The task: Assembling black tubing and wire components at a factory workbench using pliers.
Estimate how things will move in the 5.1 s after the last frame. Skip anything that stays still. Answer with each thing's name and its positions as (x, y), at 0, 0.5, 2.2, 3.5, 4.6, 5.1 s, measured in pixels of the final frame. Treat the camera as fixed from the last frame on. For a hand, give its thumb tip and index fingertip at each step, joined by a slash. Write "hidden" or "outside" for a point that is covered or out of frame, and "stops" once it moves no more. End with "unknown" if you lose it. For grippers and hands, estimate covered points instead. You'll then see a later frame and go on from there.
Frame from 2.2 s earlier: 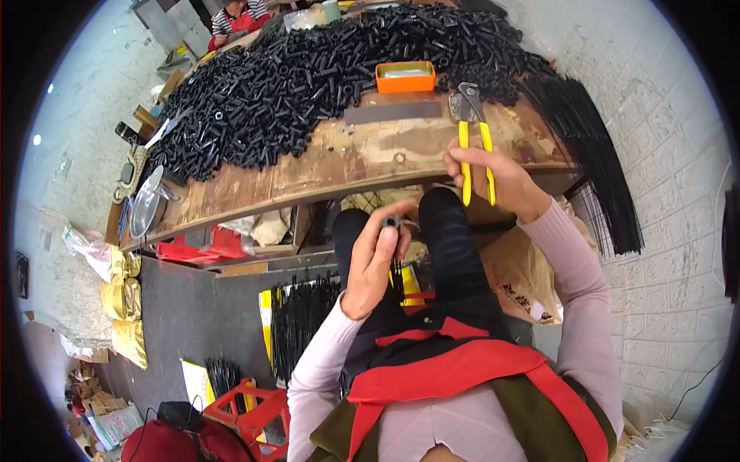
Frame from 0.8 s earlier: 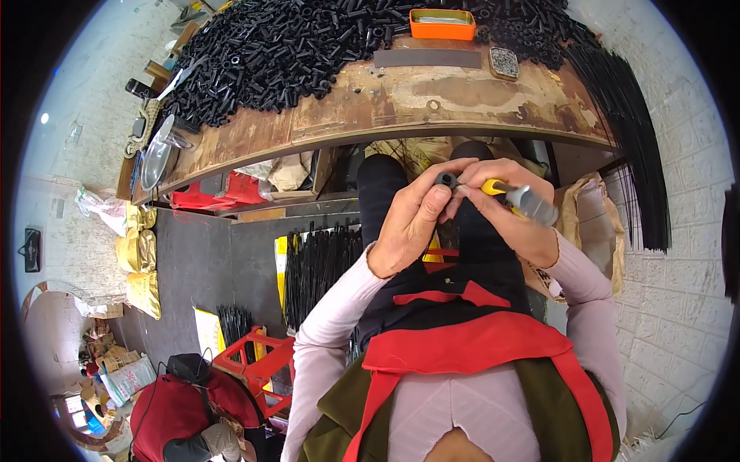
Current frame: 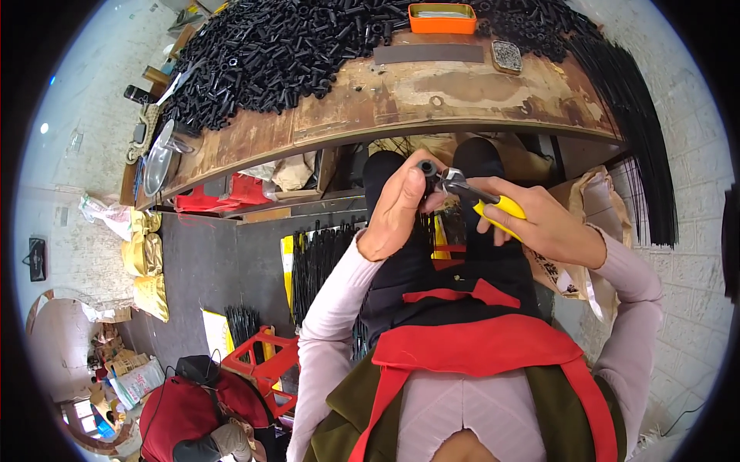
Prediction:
yellow-handled pliers: (480, 199) (501, 204) (573, 101) (587, 105) stops
bundle of thin black ribs: hidden hidden hidden hidden (644, 44) outside
right hand: (486, 212)/(467, 193) (505, 216)/(487, 196) (575, 109)/(577, 100) (619, 119)/(626, 114) (642, 42)/(646, 45) outside

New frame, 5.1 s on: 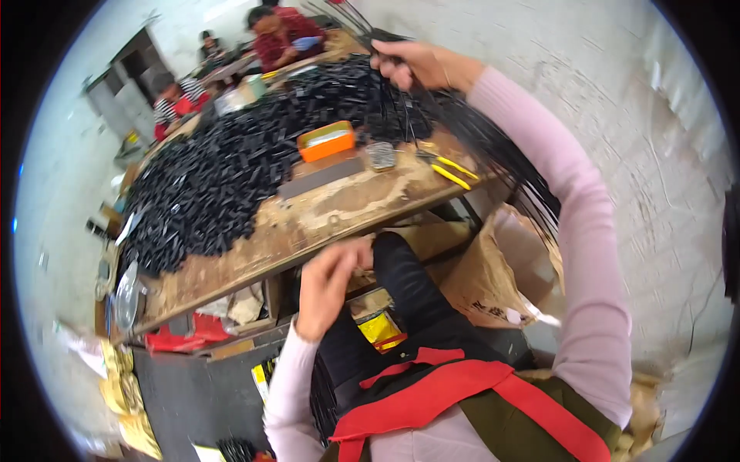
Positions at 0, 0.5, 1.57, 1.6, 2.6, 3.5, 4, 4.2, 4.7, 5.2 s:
bundle of thin black ribs: (391, 64) (267, 234) (304, 222) (307, 215) (342, 221) (309, 240) (324, 225) (332, 241) (319, 213) (311, 199)
left hand: (353, 257)/(364, 251) (281, 266)/(303, 261) (304, 235)/(342, 228) (304, 234)/(341, 227) (345, 223)/(357, 211) (299, 241)/(329, 232) (285, 227)/(324, 215) (296, 188)/(329, 189) (310, 228)/(312, 216) (324, 231)/(325, 209)
right hand: (369, 46)/(374, 63) (286, 149)/(292, 174) (423, 78)/(411, 93) (438, 84)/(428, 95) (396, 165)/(394, 169) (282, 188)/(267, 198) (331, 259)/(319, 255) (350, 282)/(339, 282) (331, 251)/(320, 241) (331, 142)/(330, 141)

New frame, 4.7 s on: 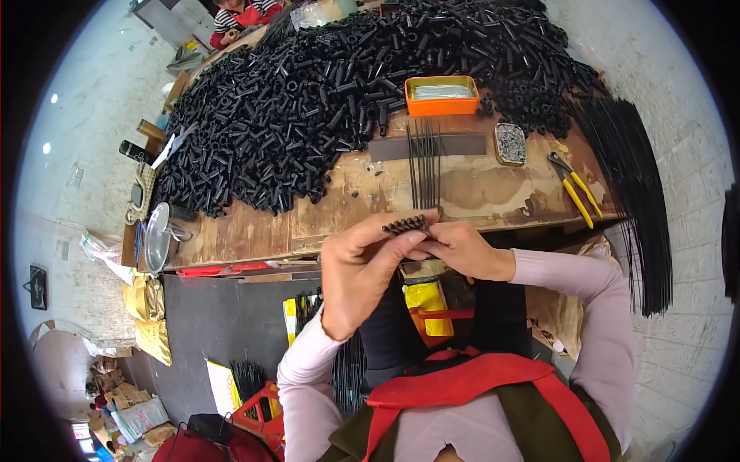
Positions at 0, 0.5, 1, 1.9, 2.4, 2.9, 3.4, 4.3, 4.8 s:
bundle of thin black ribs: (421, 208) (425, 209) (420, 201) (424, 210) (416, 218) (417, 224) (420, 228) (417, 228) (421, 194)
thin silver wire: hidden hidden hidden hidden (443, 176) (438, 198) (445, 203) (432, 210) (413, 198)
left hand: (411, 243)/(418, 225) (434, 262)/(444, 234) (438, 241)/(438, 207) (443, 228)/(441, 192) (426, 213)/(426, 182) (423, 208)/(425, 185) (425, 212)/(429, 188) (420, 222)/(423, 192) (433, 250)/(444, 207)
right hand: (420, 251)/(408, 234) (442, 96)/(440, 95) (437, 83)/(438, 82) (446, 86)/(444, 83) (482, 180)/(449, 165) (492, 217)/(437, 196) (484, 209)/(463, 195) (490, 218)/(462, 204) (475, 127)/(469, 120)

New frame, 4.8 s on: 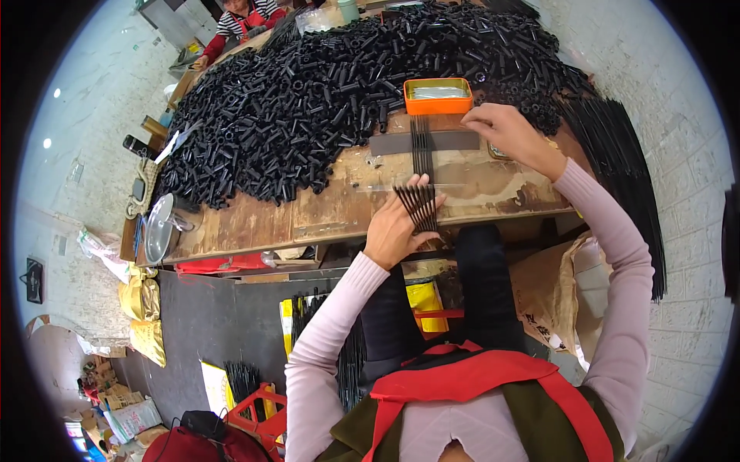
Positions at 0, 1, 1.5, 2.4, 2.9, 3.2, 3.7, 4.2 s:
bundle of thin black ribs: (421, 185) (426, 241) (425, 243) (429, 242) stops
thin silver wire: (414, 188) (418, 362) (410, 365) (427, 363) (432, 360) (433, 358) (431, 360) (423, 350)
thin silver wire: hidden (437, 100) (427, 133) (429, 129) (418, 130) (422, 130) (416, 131) hidden
left hand: (433, 239)/(443, 197) (415, 230)/(451, 201) stops
right hand: (472, 122)/(466, 116) (441, 97)/(441, 94) (451, 136)/(437, 129) (451, 132)/(448, 128) (440, 130)/(435, 126) (442, 128)/(440, 125) (432, 123)/(432, 121) (446, 93)/(444, 93)

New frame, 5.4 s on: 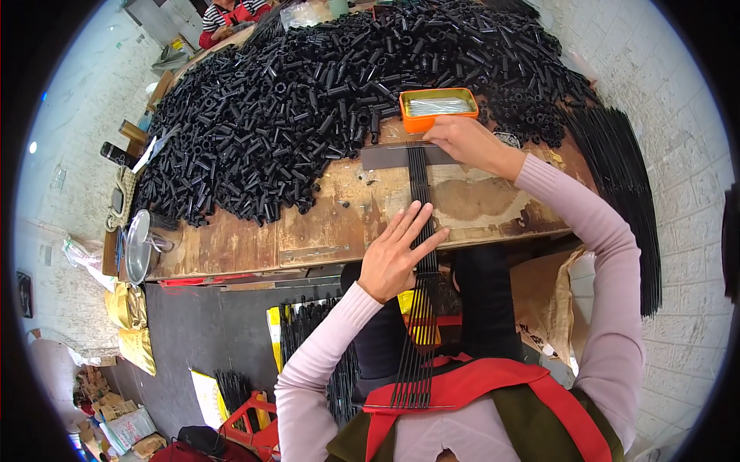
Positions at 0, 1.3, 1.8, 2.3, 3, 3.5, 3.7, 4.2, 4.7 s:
bundle of thin black ribs: hidden (426, 273) (447, 240) (542, 292) (511, 322) (472, 279) (447, 295) (438, 275) (442, 267)
thin silver wire: (407, 144) (413, 147) (427, 142) hidden hidden hidden hidden hidden hidden
right hand: (437, 142)/(426, 137) (439, 135)/(432, 125) (442, 271)/(428, 268) (654, 203)/(565, 165) (598, 203)/(556, 224) (467, 302)/(453, 307) (455, 304)/(442, 303) (426, 281)/(425, 272) (429, 271)/(426, 265)

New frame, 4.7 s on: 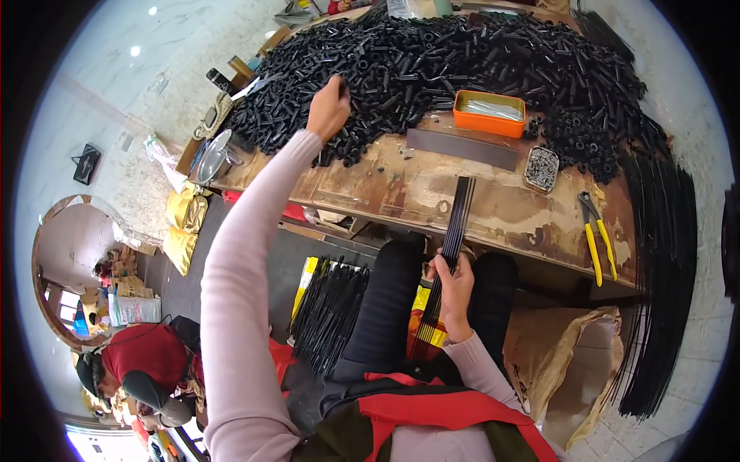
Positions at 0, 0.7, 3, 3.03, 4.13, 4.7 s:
bundle of thin black ribs: (449, 260) (450, 260) (395, 412) stops
black plastic runner tube: (342, 87) (375, 105) (341, 284) (341, 284) (352, 288) (349, 291)
short black plastic cap: hidden hidden (370, 278) (370, 278) (382, 285) (381, 289)
left hand: (350, 98)/(344, 91) (386, 121)/(379, 114) (364, 284)/(375, 278) (363, 285)/(375, 278) (375, 289)/(384, 281) (371, 293)/(383, 287)
right hand: (434, 258)/(436, 253) (439, 261)/(441, 256) (385, 334)/(387, 331) (385, 335)/(387, 331) (388, 332)/(393, 331) (386, 334)/(391, 326)

